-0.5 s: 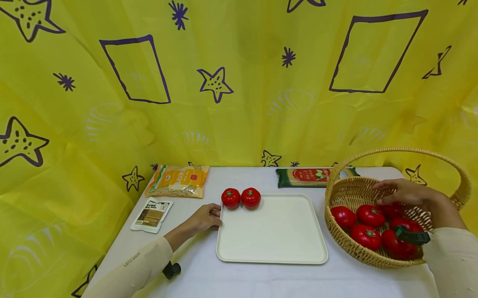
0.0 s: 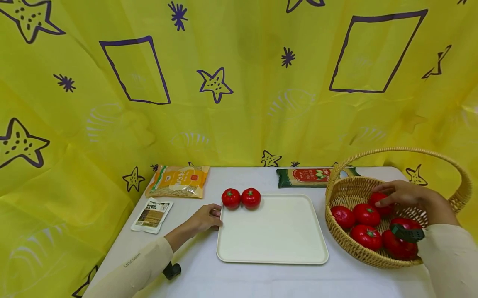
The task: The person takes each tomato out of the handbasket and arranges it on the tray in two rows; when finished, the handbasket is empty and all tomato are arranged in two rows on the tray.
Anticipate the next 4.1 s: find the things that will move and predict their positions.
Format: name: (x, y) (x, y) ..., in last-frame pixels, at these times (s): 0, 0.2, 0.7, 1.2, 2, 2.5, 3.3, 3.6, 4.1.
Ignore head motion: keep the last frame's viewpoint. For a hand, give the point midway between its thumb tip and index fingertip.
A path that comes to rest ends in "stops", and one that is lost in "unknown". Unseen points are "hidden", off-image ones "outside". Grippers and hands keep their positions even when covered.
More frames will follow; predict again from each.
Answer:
red tomato: (382, 203) (379, 202) (376, 202) (373, 198) (368, 193) (365, 197) (358, 206) (354, 209) (345, 218)
right hand: (380, 198) (379, 198) (379, 199) (375, 195) (372, 189) (368, 191) (360, 203) (355, 205) (342, 214)

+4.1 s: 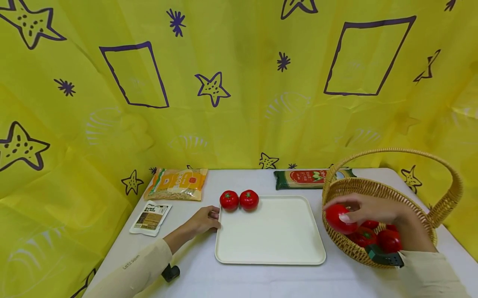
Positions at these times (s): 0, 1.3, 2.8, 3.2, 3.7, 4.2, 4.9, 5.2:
red tomato: (341, 218) (295, 204) (277, 200) (274, 201) (271, 200) stops
right hand: (338, 214) (290, 202) (276, 199) (273, 201) (273, 199) stops

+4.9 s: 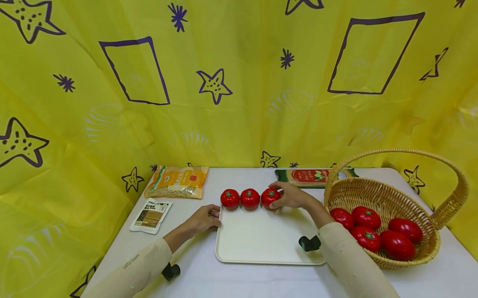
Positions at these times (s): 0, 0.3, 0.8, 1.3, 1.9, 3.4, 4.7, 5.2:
red tomato: (366, 218) (366, 218) (366, 218) (366, 218) (366, 218) (366, 218) (363, 214) (361, 210)
right hand: (273, 197) (274, 196) (275, 192) (275, 190) (297, 197) (360, 200) (363, 213) (361, 208)

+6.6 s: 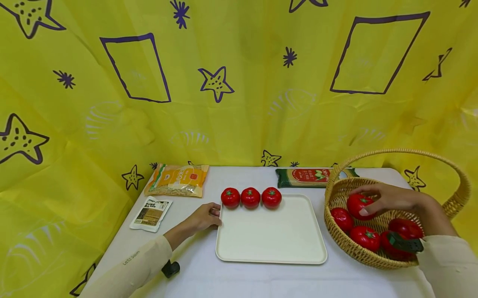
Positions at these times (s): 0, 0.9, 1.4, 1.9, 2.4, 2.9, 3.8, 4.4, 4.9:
red tomato: (361, 205) (356, 215) (343, 222) (322, 225) (303, 221) (291, 214) (292, 206) (293, 201) (293, 200)
right hand: (360, 203) (355, 212) (343, 220) (321, 224) (302, 220) (290, 215) (289, 205) (293, 200) (293, 199)

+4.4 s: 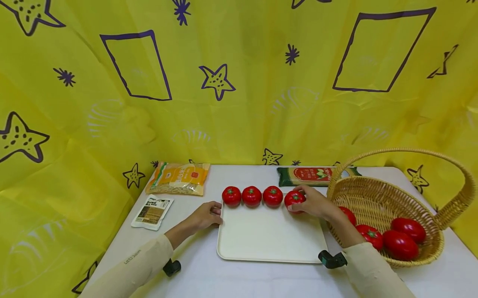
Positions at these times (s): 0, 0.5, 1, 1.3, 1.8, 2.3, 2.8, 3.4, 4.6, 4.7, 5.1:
right hand: (295, 199) (294, 198) (296, 196) (296, 196) (296, 195) (294, 192) (294, 194) (316, 207) (349, 198) (348, 198) (345, 201)

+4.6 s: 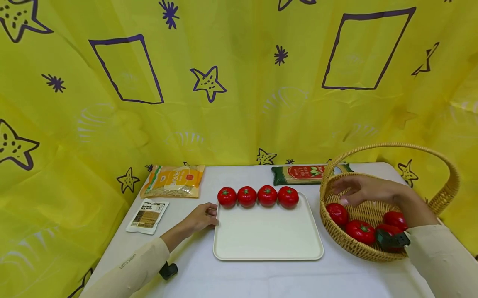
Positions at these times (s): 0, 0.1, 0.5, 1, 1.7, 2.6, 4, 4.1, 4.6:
red tomato: (337, 214) (337, 214) (337, 214) (337, 214) (337, 214) (338, 211) (347, 208) (348, 209) (350, 211)
right hand: (342, 194) (341, 194) (337, 198) (335, 204) (335, 211) (337, 209) (347, 203) (348, 203) (350, 205)

